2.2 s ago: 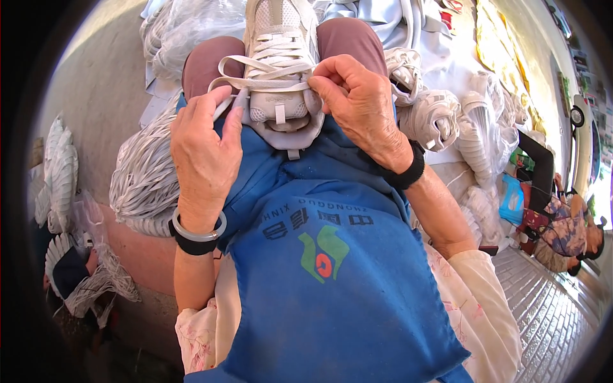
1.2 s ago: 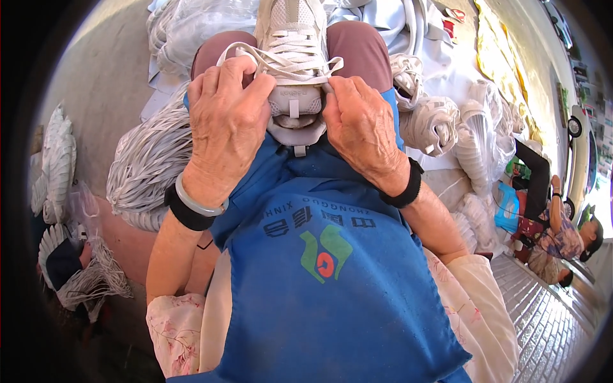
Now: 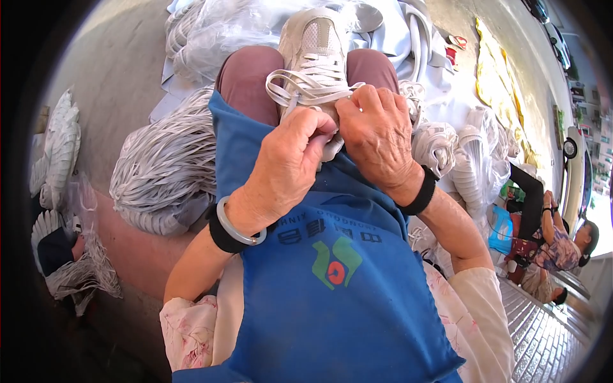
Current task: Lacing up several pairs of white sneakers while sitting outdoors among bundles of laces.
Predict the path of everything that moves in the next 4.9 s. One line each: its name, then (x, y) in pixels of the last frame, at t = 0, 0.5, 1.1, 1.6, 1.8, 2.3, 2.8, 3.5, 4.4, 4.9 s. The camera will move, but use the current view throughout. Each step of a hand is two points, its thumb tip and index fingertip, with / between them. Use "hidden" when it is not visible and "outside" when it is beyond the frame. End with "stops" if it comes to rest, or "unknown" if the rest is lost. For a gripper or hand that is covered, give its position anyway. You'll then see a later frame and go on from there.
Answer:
white sneaker upper: (312, 72) (312, 68) (315, 91) (316, 78) (307, 78) (306, 81) (289, 76) (257, 40) (250, 43) (280, 46)
white sneaker upper: hidden hidden hidden hidden hidden hidden hidden (322, 67) (389, 71) (402, 61)
white shoelace: (306, 86) (298, 78) (300, 80) (310, 90) (296, 92) (299, 85) (262, 52) (226, 11) (226, 12) (254, 7)
left hand: (324, 135)/(327, 126) (310, 113)/(308, 102) (299, 46)/(300, 45) (312, 167)/(314, 155) (318, 176)/(324, 155) (323, 158)/(326, 145) (271, 139)/(276, 98) (214, 83)/(222, 47) (209, 73)/(222, 44) (243, 90)/(254, 53)
right hand: (348, 124)/(350, 117) (323, 93)/(321, 94) (315, 46)/(313, 43) (366, 84)/(359, 80) (347, 91)/(345, 73) (357, 78)/(349, 67) (339, 95)/(340, 82) (352, 85)/(355, 74) (405, 79)/(391, 78) (421, 79)/(407, 81)

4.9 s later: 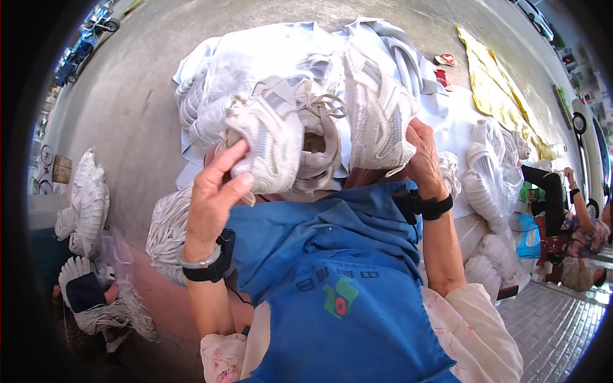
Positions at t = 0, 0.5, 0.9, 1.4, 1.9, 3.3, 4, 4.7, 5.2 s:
white sneaker upper: (265, 139) (297, 117) (293, 128) hidden hidden hidden hidden hidden hidden
white sneaker upper: (377, 113) (393, 103) (362, 99) (315, 117) (298, 111) (312, 94) (299, 134) (289, 135) (287, 137)
white shoelace: (238, 107) (293, 105) (286, 121) hidden hidden hidden hidden hidden hidden
left hand: (245, 179)/(248, 145) (323, 174)/(329, 150) (336, 178)/(331, 169) (321, 171)/(282, 141) (339, 168)/(300, 124) (348, 145)/(323, 111) (317, 185)/(287, 142) (274, 189)/(279, 144) (283, 193)/(288, 154)
right hand: (398, 125)/(387, 130) (415, 130)/(411, 120) (404, 118)/(394, 112) (378, 105)/(373, 86) (311, 125)/(317, 113) (311, 110)/(313, 112) (346, 136)/(344, 124) (307, 153)/(318, 130) (309, 164)/(316, 138)

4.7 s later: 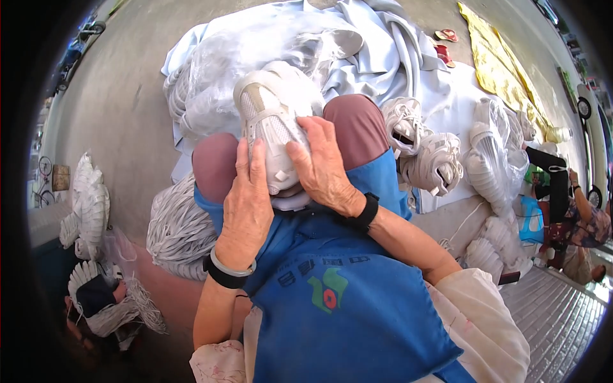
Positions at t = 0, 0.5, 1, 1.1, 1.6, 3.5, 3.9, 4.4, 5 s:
white sneaker upper: (270, 129) (269, 131) (277, 141) (273, 142) (280, 148) stops
white shoelace: hidden hidden hidden hidden hidden hidden hidden (185, 252) (337, 177)
bundle of white laces: (180, 222) (180, 222) (180, 222) (180, 222) (180, 222) (183, 222) (182, 222) (178, 226) (201, 215)
left hand: (259, 186)/(259, 140) (269, 189)/(269, 150) (286, 208)/(267, 158) (291, 207)/(274, 159) (233, 208)/(217, 182) (156, 245)/(164, 212) (165, 246)/(169, 215) (155, 251)/(153, 230) (173, 257)/(170, 253)
right hand: (290, 147)/(302, 120) (293, 158)/(301, 129) (301, 175)/(312, 137) (303, 177)/(308, 140) (346, 157)/(347, 143) (201, 244)/(196, 234) (205, 245)/(204, 237) (212, 260)/(212, 263) unknown

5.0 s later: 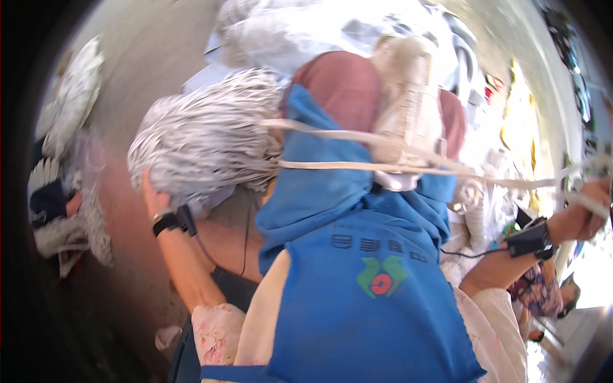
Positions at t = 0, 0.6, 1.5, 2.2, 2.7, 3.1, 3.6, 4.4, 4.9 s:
white shoelace: (421, 161) (457, 154) (439, 108) (423, 177) (404, 175) (394, 183) (410, 189) (382, 200) (369, 201)
bundle of white laces: (206, 134) (288, 136) stops
left hand: (156, 172)/(152, 166) (420, 124)/(444, 38) (54, 123)/(57, 156) (398, 188)/(395, 183) (396, 151)/(400, 171) (390, 157)/(390, 174) (343, 207)/(340, 219) (295, 119)/(289, 126) (285, 129)/(281, 139)
right hand: (612, 206)/(612, 210) (442, 204)/(423, 212) (530, 143)/(525, 139) (425, 240)/(423, 224) (416, 151)/(433, 134) (414, 151)/(429, 132) (397, 263)/(405, 242) (465, 172)/(469, 156) (457, 179)/(455, 173)

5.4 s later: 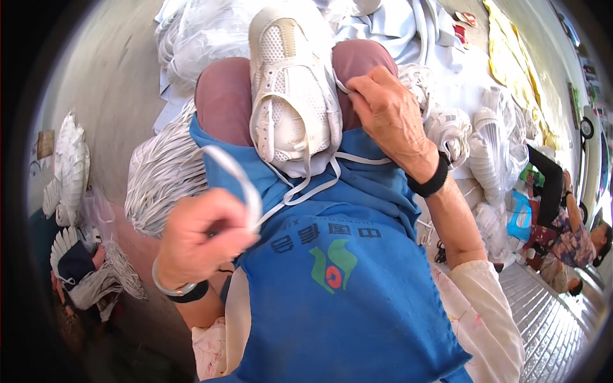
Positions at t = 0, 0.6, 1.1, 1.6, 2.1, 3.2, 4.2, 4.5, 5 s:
white sneaker upper: (291, 91) (291, 91) (288, 90) (280, 83) (290, 89) stops
white shoelace: (292, 194) (283, 202) (290, 194) (307, 188) (291, 193) (290, 182) (286, 185) stops
left hand: (244, 226)/(239, 223) (222, 136)/(212, 158) (251, 125)/(267, 111) (295, 145)/(309, 124) (172, 135)/(171, 100) (271, 84)/(259, 89) (271, 83)/(260, 95) stops
right hand: (357, 97)/(355, 90) (365, 104)/(364, 98) (325, 134)/(343, 110) (318, 141)/(327, 128) (353, 104)/(345, 95) (320, 72)/(314, 69) (317, 70)/(313, 75) (314, 67)/(309, 69) (315, 69)/(309, 67)

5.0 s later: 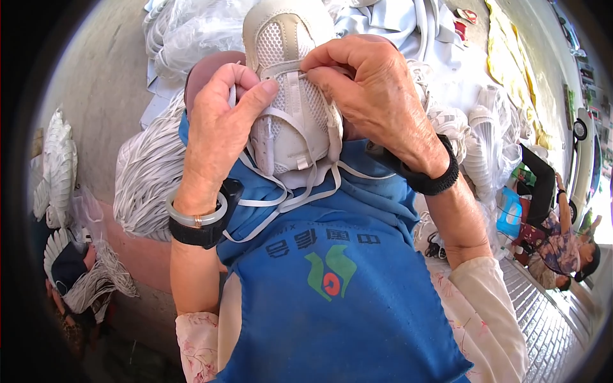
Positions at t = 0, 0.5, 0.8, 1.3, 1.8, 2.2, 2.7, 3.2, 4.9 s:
white shoelace: (290, 198) (293, 201) (292, 199) (293, 198) (294, 202) (288, 202) (266, 142) (260, 165) (177, 137)
left hand: (274, 83)/(261, 96) (271, 83)/(259, 96) (265, 91)/(259, 92) (272, 85)/(276, 70) (259, 87)/(261, 78) (235, 107)/(237, 107) (190, 105)/(203, 86) (225, 124)/(241, 118) unknown
right hand: (325, 71)/(317, 67) (316, 73)/(303, 71) (315, 80)/(308, 73) (334, 79)/(331, 62) (341, 80)/(343, 61) (276, 105)/(263, 90) (245, 238)/(230, 230) (243, 141)/(241, 109) (319, 180)/(313, 171)

